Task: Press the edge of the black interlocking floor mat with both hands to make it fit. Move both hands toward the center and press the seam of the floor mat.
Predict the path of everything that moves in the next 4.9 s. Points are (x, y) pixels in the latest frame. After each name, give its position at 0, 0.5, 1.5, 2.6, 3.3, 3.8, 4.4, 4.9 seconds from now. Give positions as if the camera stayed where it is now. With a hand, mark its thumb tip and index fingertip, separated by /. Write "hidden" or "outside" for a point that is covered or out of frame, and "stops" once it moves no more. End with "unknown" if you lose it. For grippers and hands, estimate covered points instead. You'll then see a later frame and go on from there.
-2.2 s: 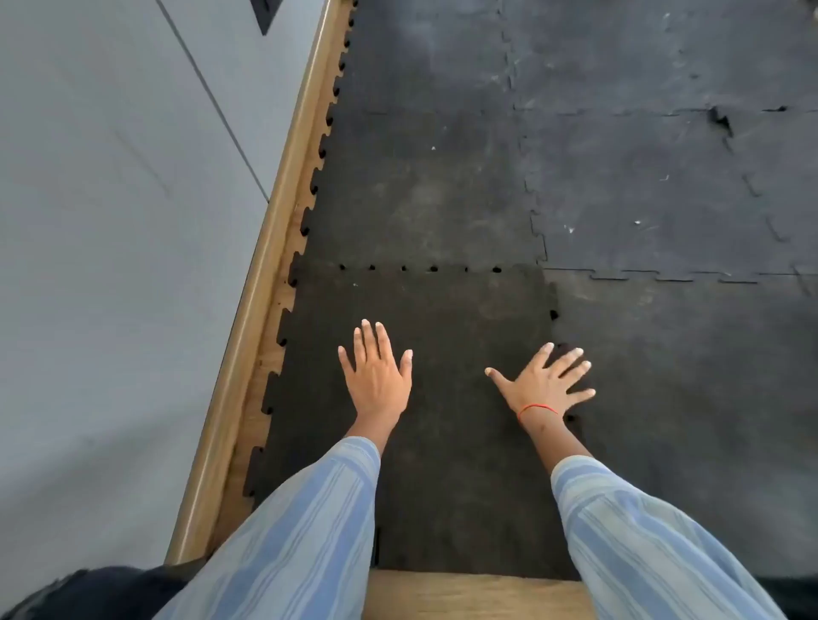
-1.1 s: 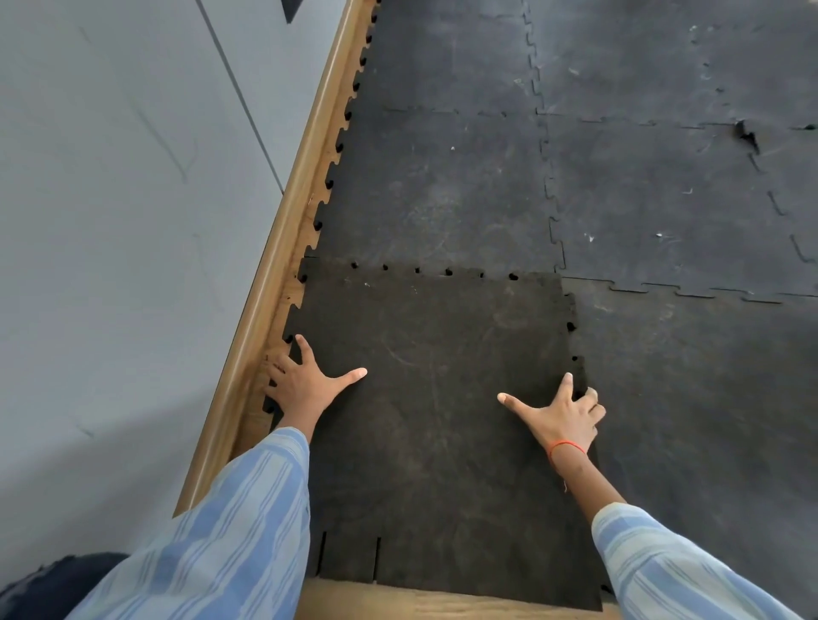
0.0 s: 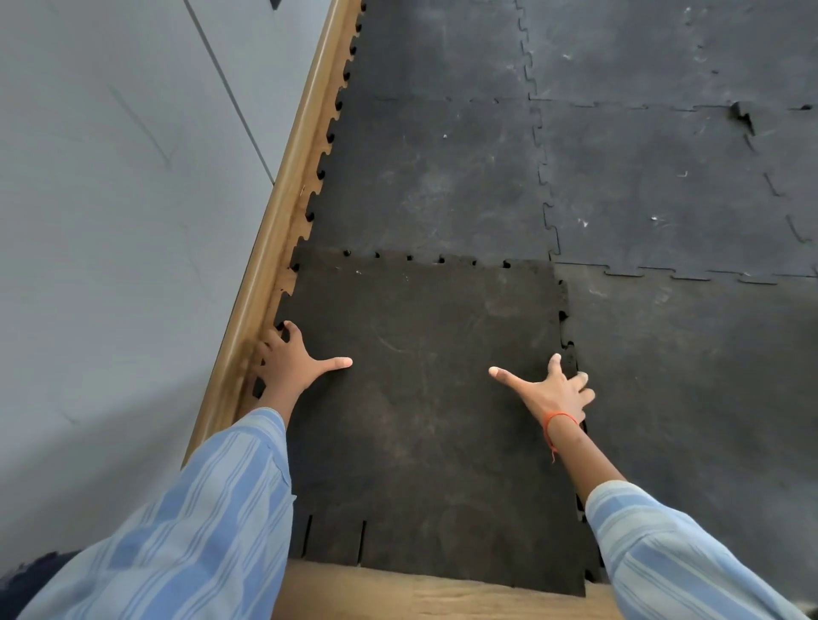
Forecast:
left hand: (350, 361)/(288, 322) (382, 354)/(344, 302) (342, 342)/(273, 350) (450, 354)/(398, 320) stops
right hand: (491, 369)/(556, 355) (491, 380)/(556, 350) (510, 388)/(576, 378) (499, 387)/(565, 350) (500, 407)/(565, 365) (500, 416)/(565, 364) (512, 395)/(570, 354) (585, 382)/(581, 364)

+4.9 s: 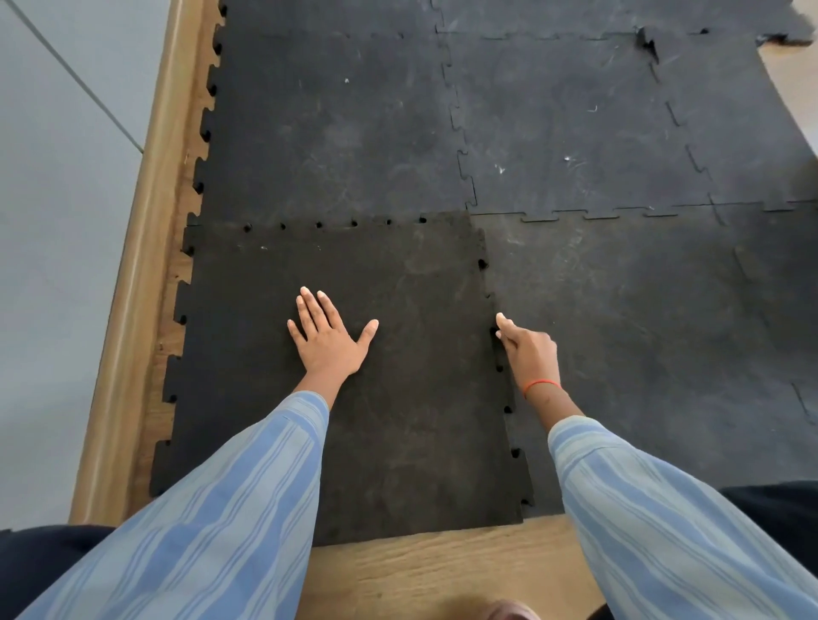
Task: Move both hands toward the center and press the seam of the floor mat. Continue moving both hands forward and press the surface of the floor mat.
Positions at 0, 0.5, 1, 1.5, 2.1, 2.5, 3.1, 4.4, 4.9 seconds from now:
black interlocking floor mat tile: (332, 367) (336, 363) (332, 357) (334, 364) (338, 364) (340, 354) (335, 349) (325, 377) (325, 377)
left hand: (375, 322)/(316, 294) (384, 328)/(318, 293) (385, 327)/(318, 292) (386, 333)/(319, 292) (387, 336)/(322, 291) (361, 305)/(309, 237) (329, 311)/(302, 228) (376, 319)/(336, 280) (438, 384)/(414, 338)
right hand: (505, 333)/(502, 315) (507, 335)/(495, 311) (445, 346)/(488, 307) (428, 282)/(470, 245) (410, 274)/(448, 233) (395, 262)/(431, 227) (342, 260)/(361, 229) (442, 326)/(474, 291) (454, 403)/(493, 370)

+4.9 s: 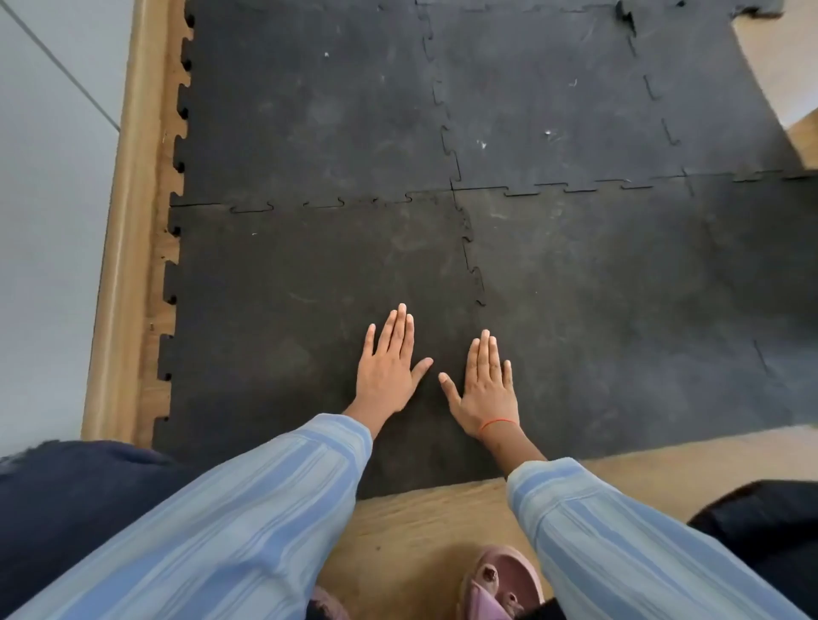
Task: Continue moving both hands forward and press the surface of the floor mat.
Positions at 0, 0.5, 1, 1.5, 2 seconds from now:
left hand: (428, 355)/(404, 313) (431, 358)/(406, 315) (439, 376)/(420, 332) (445, 382)/(428, 339) (402, 369)/(385, 327)
right hand: (444, 373)/(480, 340) (441, 395)/(482, 362) (455, 432)/(497, 402) (457, 433)/(498, 411) (454, 377)/(488, 351)

